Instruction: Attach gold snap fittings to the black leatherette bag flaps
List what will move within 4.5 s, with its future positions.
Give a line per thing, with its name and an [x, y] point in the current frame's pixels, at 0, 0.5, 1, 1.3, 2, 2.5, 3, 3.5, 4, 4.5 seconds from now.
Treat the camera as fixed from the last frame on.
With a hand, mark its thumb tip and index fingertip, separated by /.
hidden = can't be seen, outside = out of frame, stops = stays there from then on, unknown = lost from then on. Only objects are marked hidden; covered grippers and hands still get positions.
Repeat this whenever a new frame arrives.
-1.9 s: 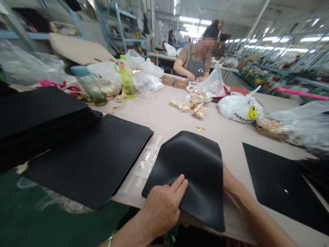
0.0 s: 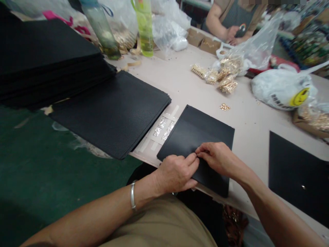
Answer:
black leatherette flap: [199, 145] [205, 148] [200, 146] [199, 146] [197, 144] [214, 150] [286, 169] stops
handful of gold snap fittings: hidden hidden hidden hidden hidden [207, 177] [195, 162] [183, 159] hidden hidden
gold snap cap: [196, 154] [197, 154] [197, 153] [197, 154] [206, 157] [214, 159] hidden hidden hidden hidden
left hand: [195, 181]/[197, 162] [199, 184]/[196, 166] [196, 183]/[197, 164] [196, 182]/[196, 164] [187, 172]/[196, 162] [209, 180]/[218, 170] [199, 167]/[204, 142] [178, 162]/[180, 133] [176, 158]/[179, 133] [172, 156]/[174, 133]
right hand: [200, 153]/[195, 156] [199, 155]/[199, 158] [200, 155]/[198, 153] [199, 153]/[198, 152] [197, 154]/[197, 149] [243, 154]/[240, 142] [284, 164]/[283, 153] [191, 162]/[181, 155] [182, 156]/[179, 144] [177, 156]/[173, 146]

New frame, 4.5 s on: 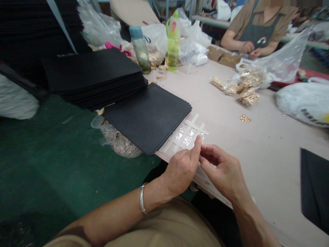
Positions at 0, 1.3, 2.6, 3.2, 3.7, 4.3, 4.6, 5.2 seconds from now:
black leatherette flap: [149, 117] [149, 117] [147, 117] [167, 162] [200, 178] [202, 174] [250, 172] [214, 160]
handful of gold snap fittings: hidden hidden [122, 155] [142, 176] [160, 194] hidden hidden hidden
left hand: [195, 158]/[200, 137] [188, 154]/[189, 133] [132, 148]/[132, 144] [151, 161]/[154, 160] [178, 169]/[171, 176] [182, 168]/[181, 176] [207, 178]/[234, 153] [204, 188]/[213, 165]
right hand: [200, 158]/[196, 149] [192, 152]/[189, 148] [162, 118]/[159, 120] [185, 148]/[184, 146] [189, 167]/[189, 169] [191, 166]/[195, 165] unknown

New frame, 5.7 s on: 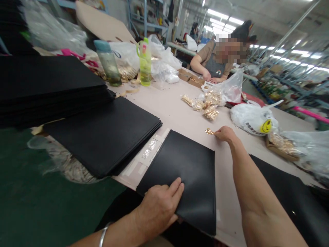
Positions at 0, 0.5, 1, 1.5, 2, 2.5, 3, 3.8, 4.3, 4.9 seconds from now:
black leatherette flap: [182, 178] [182, 175] [181, 176] [180, 175] [180, 173] [194, 173] [281, 198] stops
black leatherette flap: [105, 134] [105, 134] [105, 134] [105, 134] [105, 134] [105, 134] [105, 134] [105, 134] [108, 137] [121, 151]
handful of gold snap fittings: hidden hidden hidden hidden hidden hidden [178, 199] [118, 200] [48, 220] [62, 194]
gold snap cap: [214, 133] [198, 168] [175, 186] [175, 183] [174, 183] [199, 187] hidden hidden hidden hidden
left hand: [175, 215]/[183, 186] [177, 217]/[182, 189] [178, 216]/[182, 191] [177, 216]/[182, 190] [174, 211]/[181, 196] [180, 211]/[192, 187] [180, 205]/[182, 168] [128, 205]/[139, 171] [59, 174]/[71, 173] [83, 179]/[80, 180]
right hand: [214, 134]/[216, 136] [200, 165]/[203, 164] [181, 184]/[181, 186] [181, 183]/[184, 186] [179, 182]/[185, 176] [222, 176]/[221, 165] [266, 195]/[265, 187] [145, 171]/[144, 170] [113, 141]/[113, 144] [128, 163]/[128, 168]

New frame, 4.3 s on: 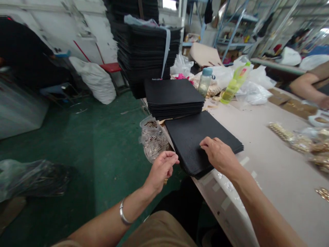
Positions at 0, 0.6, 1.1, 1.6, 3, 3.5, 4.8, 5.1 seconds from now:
black leatherette flap: [202, 141] [212, 158] [217, 157] [226, 196] [255, 218] outside [275, 233] [275, 232]
handful of gold snap fittings: [166, 180] [173, 168] hidden hidden hidden hidden hidden hidden
left hand: [177, 154]/[176, 156] [186, 166]/[181, 164] [196, 160]/[194, 159] [215, 198]/[213, 194] [236, 216]/[233, 221] outside outside outside
right hand: [203, 146]/[201, 147] [213, 172]/[211, 176] [214, 170]/[210, 170] [239, 188]/[235, 183] [244, 205]/[247, 204] unknown

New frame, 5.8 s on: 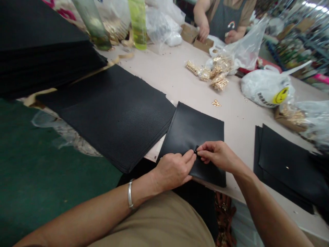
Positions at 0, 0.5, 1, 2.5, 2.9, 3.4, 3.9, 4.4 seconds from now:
black leatherette flap: [195, 143] [193, 140] [192, 137] [280, 162] [272, 167] stops
handful of gold snap fittings: hidden hidden hidden [193, 152] [184, 148] [152, 149] [114, 150] [65, 151]
left hand: [190, 177]/[195, 156] [190, 177]/[195, 156] [186, 175]/[194, 156] [193, 156]/[198, 140] [185, 152]/[186, 124] [162, 152]/[158, 124] [152, 153]/[141, 128] [76, 141]/[67, 119]
right hand: [197, 153]/[197, 154] [197, 151]/[196, 155] [194, 152]/[197, 148] [278, 132]/[272, 137] [242, 131]/[241, 127] [167, 151]/[164, 144] [150, 148]/[149, 145] [115, 127]/[121, 117]

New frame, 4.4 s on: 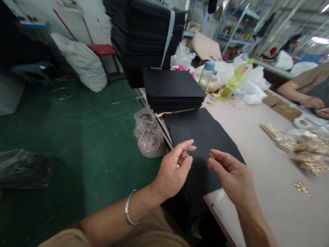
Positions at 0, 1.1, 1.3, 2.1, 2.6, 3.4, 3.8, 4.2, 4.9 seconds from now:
black leatherette flap: [203, 144] [203, 144] [203, 144] [218, 157] [220, 177] [280, 192] outside [263, 237] [269, 238]
handful of gold snap fittings: [181, 159] [169, 185] [169, 190] [179, 196] [186, 199] hidden hidden hidden hidden
left hand: [190, 157]/[192, 142] [184, 184]/[180, 175] [183, 189]/[180, 179] [202, 166]/[201, 160] [213, 178]/[207, 179] [250, 210]/[269, 198] outside outside/[263, 245] outside
right hand: [210, 159]/[210, 151] [206, 156]/[207, 156] [206, 157]/[207, 156] [217, 161]/[215, 159] [219, 175]/[216, 174] unknown

